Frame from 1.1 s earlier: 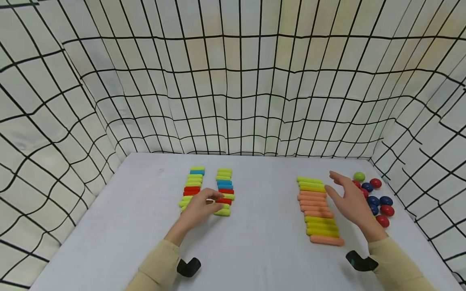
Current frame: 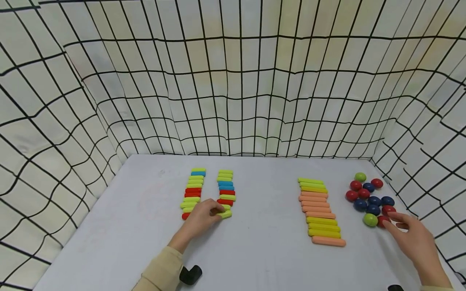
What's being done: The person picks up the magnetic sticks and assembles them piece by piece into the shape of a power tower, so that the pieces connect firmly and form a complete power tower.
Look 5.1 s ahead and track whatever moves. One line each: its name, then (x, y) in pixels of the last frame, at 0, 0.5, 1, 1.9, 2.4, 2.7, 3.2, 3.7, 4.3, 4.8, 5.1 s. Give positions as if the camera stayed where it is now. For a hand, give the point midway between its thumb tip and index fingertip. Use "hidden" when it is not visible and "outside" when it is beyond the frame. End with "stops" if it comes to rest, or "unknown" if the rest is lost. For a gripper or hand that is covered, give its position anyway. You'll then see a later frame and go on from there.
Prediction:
short lime-green magnetic stick: (225, 214) (224, 217) (236, 214) (252, 197) (264, 200) (267, 203) (269, 219) (265, 222) (263, 222) stops
red magnetic ball: (383, 221) (383, 221) (385, 220) (333, 191) (278, 195) (276, 194) (267, 203) (256, 205) (255, 207) stops
green magnetic ball: (371, 220) (371, 220) (371, 220) (371, 220) (371, 220) (371, 220) (371, 220) (371, 220) (371, 220) (369, 218) (362, 210)
left hand: (216, 214) (217, 217) (227, 214) (243, 197) (254, 199) (256, 199) (262, 201) (254, 206) (252, 207) stops
right hand: (375, 215) (374, 219) (376, 218) (322, 189) (267, 195) (266, 192) (263, 197) (309, 193) (368, 210) (361, 213) (352, 207)

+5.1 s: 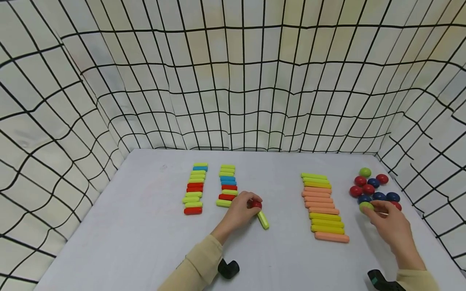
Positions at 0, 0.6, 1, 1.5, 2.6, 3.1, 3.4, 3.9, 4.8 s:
short lime-green magnetic stick: (263, 220) (268, 218) (267, 218) (268, 215) (273, 218) (272, 218) (270, 217) (270, 217) (270, 213)
red magnetic ball: (256, 205) (257, 205) (257, 206) (256, 205) (257, 217) (257, 218) (255, 220) (255, 220) (255, 214)
green magnetic ball: (366, 207) (292, 221) (280, 222) (280, 223) (287, 218) (286, 217) (282, 215) stops
short lime-green magnetic stick: (224, 203) (224, 203) (224, 203) (224, 203) (227, 203) (234, 208) (251, 208) (253, 207) (253, 202)
left hand: (252, 205) (253, 205) (253, 205) (252, 203) (220, 199) (226, 208) (241, 207) (241, 204) (244, 211)
right hand: (356, 203) (281, 217) (269, 219) (269, 220) (267, 217) (265, 217) (263, 217) (261, 217) (266, 213)

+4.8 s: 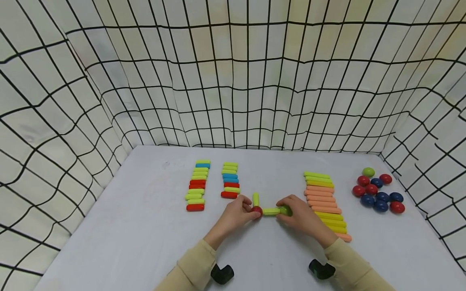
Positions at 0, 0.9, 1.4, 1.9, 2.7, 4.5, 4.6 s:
short lime-green magnetic stick: (272, 211) (272, 208) (272, 207) (271, 204) (273, 202) (262, 197) (263, 198)
red magnetic ball: (257, 212) (267, 222) (267, 220) (272, 218) (277, 216) (272, 189) (272, 189)
green magnetic ball: (285, 211) (276, 196) (276, 196) (270, 192) (270, 190) (252, 202) (255, 204)
short lime-green magnetic stick: (256, 200) (258, 211) (257, 210) (258, 211) (263, 212) (275, 203) (277, 201)
red magnetic ball: (397, 207) (397, 207) (397, 207) (397, 207) (397, 207) (398, 203) (394, 198)
left hand: (246, 209) (243, 206) (221, 195) (221, 198) (222, 192) (250, 202) (252, 203)
right hand: (268, 211) (270, 197) (261, 221) (263, 218) (271, 213) (387, 198) (382, 194)

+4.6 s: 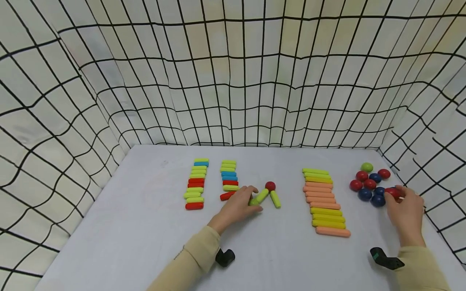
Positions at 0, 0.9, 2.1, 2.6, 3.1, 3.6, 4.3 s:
red magnetic ball: (270, 187) (267, 186) hidden hidden hidden hidden (282, 192)
green magnetic ball: (253, 202) (262, 210) (263, 212) (256, 214) (258, 215) (258, 216) (258, 201)
red magnetic ball: (392, 193) (288, 205) (289, 204) (285, 205) (285, 200) (286, 214) (277, 218)
left hand: (251, 201) (255, 210) (266, 195) (264, 196) (266, 195) (268, 197) (246, 198)
right hand: (380, 190) (277, 204) (278, 202) (275, 204) stops

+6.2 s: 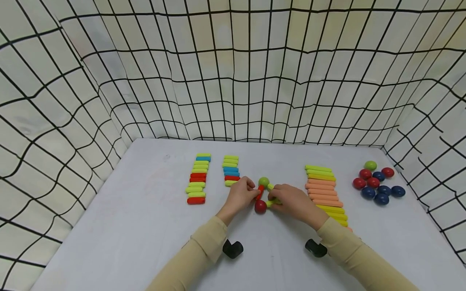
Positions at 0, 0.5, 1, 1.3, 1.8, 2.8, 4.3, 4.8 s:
green magnetic ball: (264, 182) (264, 182) (267, 177) (272, 176) (272, 176) (263, 176) (254, 182) (264, 174)
red magnetic ball: (261, 207) (259, 207) (254, 196) (252, 192) (252, 191) (251, 198) (257, 206) (255, 197)
short red magnetic stick: (259, 193) (262, 193) (260, 187) (262, 184) (262, 183) (259, 186) hidden (261, 183)
short lime-green magnetic stick: (231, 184) (231, 184) (231, 184) (233, 184) (236, 184) (252, 185) (255, 195) (256, 184)
short red magnetic stick: (232, 178) (232, 178) (232, 178) (232, 178) (232, 178) hidden (255, 172) (265, 165)
left hand: (248, 189) (251, 191) (247, 195) (237, 186) (226, 183) (244, 187) (240, 183) (246, 190)
right hand: (262, 205) (260, 204) (267, 190) (269, 197) (270, 200) (270, 195) (269, 190) (272, 192)

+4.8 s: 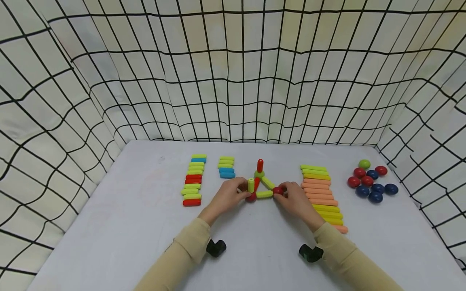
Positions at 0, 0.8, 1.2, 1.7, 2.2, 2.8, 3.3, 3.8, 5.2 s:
short lime-green magnetic stick: (268, 183) (270, 189) (273, 192) (272, 197) (268, 192) (266, 191) (267, 189) (269, 185) (274, 192)
red magnetic ball: (277, 192) (265, 201) (271, 205) (266, 209) (255, 197) (255, 199) (259, 199) (266, 203) (282, 206)
green magnetic ball: (259, 175) (272, 179) (275, 181) (277, 185) (280, 186) (276, 185) (275, 181) (271, 178) (269, 181)
short lime-green magnetic stick: (264, 194) (256, 192) (260, 196) (257, 198) (256, 184) (254, 185) (253, 186) (256, 193) (267, 203)
red magnetic ball: (250, 197) (245, 184) (249, 187) (249, 188) (256, 174) (252, 173) (250, 175) (245, 184) (253, 201)
short red magnetic stick: (256, 184) (259, 181) (262, 185) (263, 187) (267, 180) (264, 179) (262, 178) (258, 181) (262, 191)
short lime-green magnetic stick: (251, 185) (249, 175) (252, 178) (252, 178) (260, 166) (255, 166) (252, 168) (248, 175) (255, 191)
short red magnetic stick: (260, 166) (273, 171) (276, 173) (278, 178) (282, 177) (279, 175) (277, 171) (271, 168) (269, 172)
short light-blue magnetic stick: (227, 175) (230, 179) (237, 190) (237, 189) (242, 180) (254, 188) (259, 189) (266, 193) (283, 197)
dark blue magnetic ball: (376, 197) (376, 197) (376, 197) (376, 197) (376, 197) (376, 197) (376, 197) (376, 197) (297, 166)
left hand: (242, 191) (221, 180) (230, 190) (228, 190) (234, 181) (246, 188) (240, 181) (240, 180) (248, 197)
right hand: (268, 192) (259, 202) (267, 180) (265, 185) (269, 186) (266, 184) (266, 178) (314, 169) (287, 165)

